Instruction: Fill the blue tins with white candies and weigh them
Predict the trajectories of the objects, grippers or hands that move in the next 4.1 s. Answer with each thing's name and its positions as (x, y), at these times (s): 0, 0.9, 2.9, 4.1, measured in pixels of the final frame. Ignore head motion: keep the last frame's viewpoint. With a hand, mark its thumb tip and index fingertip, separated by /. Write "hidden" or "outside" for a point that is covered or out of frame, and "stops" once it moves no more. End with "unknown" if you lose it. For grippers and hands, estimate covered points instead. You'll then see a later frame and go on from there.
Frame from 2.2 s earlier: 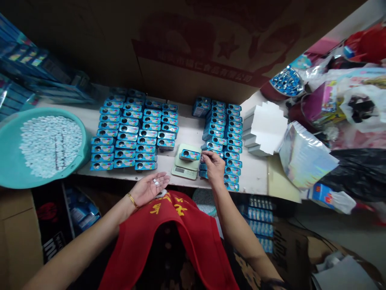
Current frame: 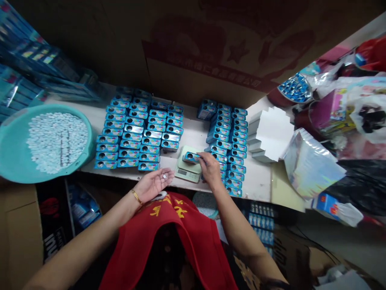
blue tin: (192, 157) (192, 158) (170, 137) (170, 137)
blue tin: (208, 106) (208, 106) (204, 108) (196, 142)
handful of white candies: (165, 176) (137, 184) hidden (127, 191)
left hand: (162, 170)/(168, 169) (134, 178)/(139, 174) unknown
right hand: (200, 158)/(197, 154) (195, 162)/(198, 150) (205, 114)/(209, 102) (203, 144)/(199, 143)

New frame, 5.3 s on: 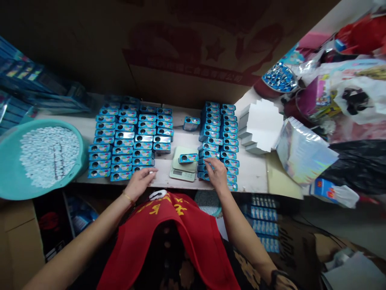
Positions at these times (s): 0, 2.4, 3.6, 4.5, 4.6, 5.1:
handful of white candies: (151, 172) (145, 177) (157, 186) (151, 193) (151, 193) (160, 190)
left hand: (157, 173)/(158, 170) (151, 167)/(155, 166) (156, 178)/(157, 177) (153, 185)/(153, 187) (153, 184)/(153, 187) (162, 181)/(165, 182)
right hand: (207, 163)/(203, 161) (149, 182)/(144, 177) (188, 158)/(184, 156) (188, 160)/(182, 157) (189, 160)/(183, 158) (179, 172)/(175, 171)

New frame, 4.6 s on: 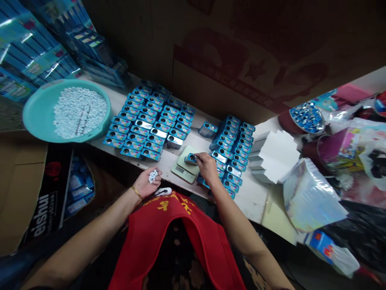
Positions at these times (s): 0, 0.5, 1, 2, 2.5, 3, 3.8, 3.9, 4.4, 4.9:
blue tin: (193, 159) (197, 158) (197, 158) (197, 158) (193, 159) (190, 158) (172, 146) stops
blue tin: (208, 129) (208, 129) (208, 129) (208, 129) (208, 129) (208, 129) (208, 129) (208, 129) (206, 133) (195, 157)
handful of white candies: (153, 176) (162, 176) (164, 177) (145, 174) (142, 178) (141, 177) (130, 183) (131, 184) (133, 185) (156, 178)
left hand: (157, 168)/(157, 170) (166, 169)/(169, 170) (169, 169)/(171, 171) (149, 166)/(149, 168) (147, 170)/(147, 170) (146, 169)/(146, 169) (135, 174)/(135, 174) (137, 175)/(136, 175) (139, 175)/(138, 177) (163, 169)/(165, 172)
right hand: (198, 158)/(193, 155) (187, 165)/(184, 163) (174, 177)/(170, 173) (210, 162)/(209, 156) (191, 163)/(192, 156) (196, 162)/(194, 153) (212, 130)/(213, 125) (210, 131)/(211, 124) (210, 136)/(210, 128) (180, 166)/(176, 164)

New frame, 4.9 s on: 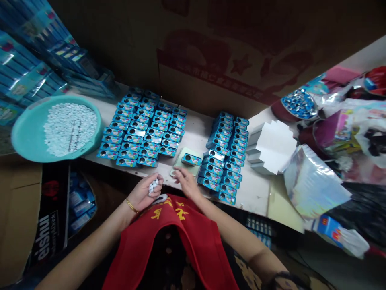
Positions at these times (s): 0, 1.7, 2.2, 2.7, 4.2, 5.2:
blue tin: (192, 160) (192, 160) (192, 160) (189, 159) (193, 117) (193, 117)
handful of white candies: (153, 186) (149, 191) (163, 180) (160, 180) (170, 179) (138, 186)
left hand: (159, 176)/(161, 179) (154, 178)/(161, 175) (166, 171)/(170, 170) (163, 172)/(170, 170) (175, 172)/(181, 165) (140, 179)/(144, 172)
right hand: (177, 170)/(172, 169) (156, 191)/(146, 186) (174, 176)/(168, 173) (189, 156)/(185, 156) (177, 178)/(172, 175) (200, 162)/(201, 153)

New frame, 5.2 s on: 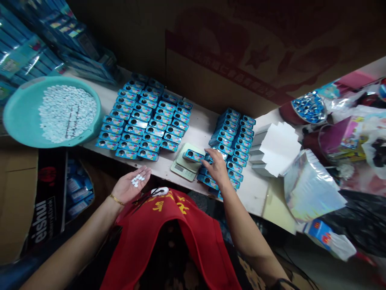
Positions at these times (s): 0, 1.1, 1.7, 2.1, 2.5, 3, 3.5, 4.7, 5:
blue tin: (208, 181) (208, 181) (208, 181) (189, 161) (191, 159) (191, 159) (191, 159) (181, 166) (184, 164)
handful of white candies: (138, 180) (126, 183) (141, 173) (139, 180) (146, 185) (153, 183) (157, 178) (168, 168) (163, 169)
left hand: (140, 172)/(144, 166) (127, 174)/(130, 166) (143, 165)/(149, 157) (141, 170)/(148, 165) (150, 171)/(160, 168) (159, 173)/(163, 172) (163, 166)/(169, 165) (171, 158)/(175, 161) (177, 160)/(177, 159)
right hand: (203, 160)/(204, 150) (208, 115)/(206, 108) (212, 186)/(208, 185) (191, 165)/(188, 163) (151, 187)/(146, 183) (164, 180)/(158, 177) (179, 167)/(175, 164) (188, 173)/(184, 161) (189, 171)/(185, 159)

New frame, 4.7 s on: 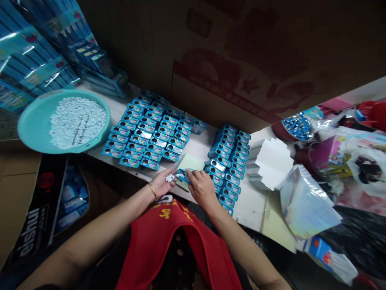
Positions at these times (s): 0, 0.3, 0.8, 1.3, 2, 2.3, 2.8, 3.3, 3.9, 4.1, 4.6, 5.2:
blue tin: (183, 176) (186, 173) (193, 169) (194, 169) (193, 168) (201, 138) (199, 129) stops
blue tin: hidden hidden hidden hidden hidden hidden (211, 182) (198, 177) (194, 173) stops
handful of white candies: (170, 177) (166, 178) (159, 179) (139, 179) (136, 175) (131, 180) (135, 183) (149, 182) hidden hidden hidden (158, 188)
left hand: (174, 167)/(177, 170) (179, 170)/(180, 169) (163, 173)/(164, 170) (141, 172)/(144, 171) (139, 170)/(143, 167) (132, 176)/(136, 171) (139, 178)/(142, 173) (152, 178)/(155, 173) (162, 199)/(166, 190) (159, 201)/(164, 190) (163, 199)/(168, 191) (160, 183)/(165, 181)
right hand: (190, 183)/(186, 170) (190, 180)/(187, 168) (194, 175)/(197, 163) (203, 176)/(206, 164) (198, 175)/(197, 165) (203, 143)/(203, 137) (211, 182)/(210, 178) (203, 183)/(198, 180) (157, 200)/(156, 196) (155, 203)/(156, 200) (161, 201)/(156, 195) (195, 178)/(196, 169)

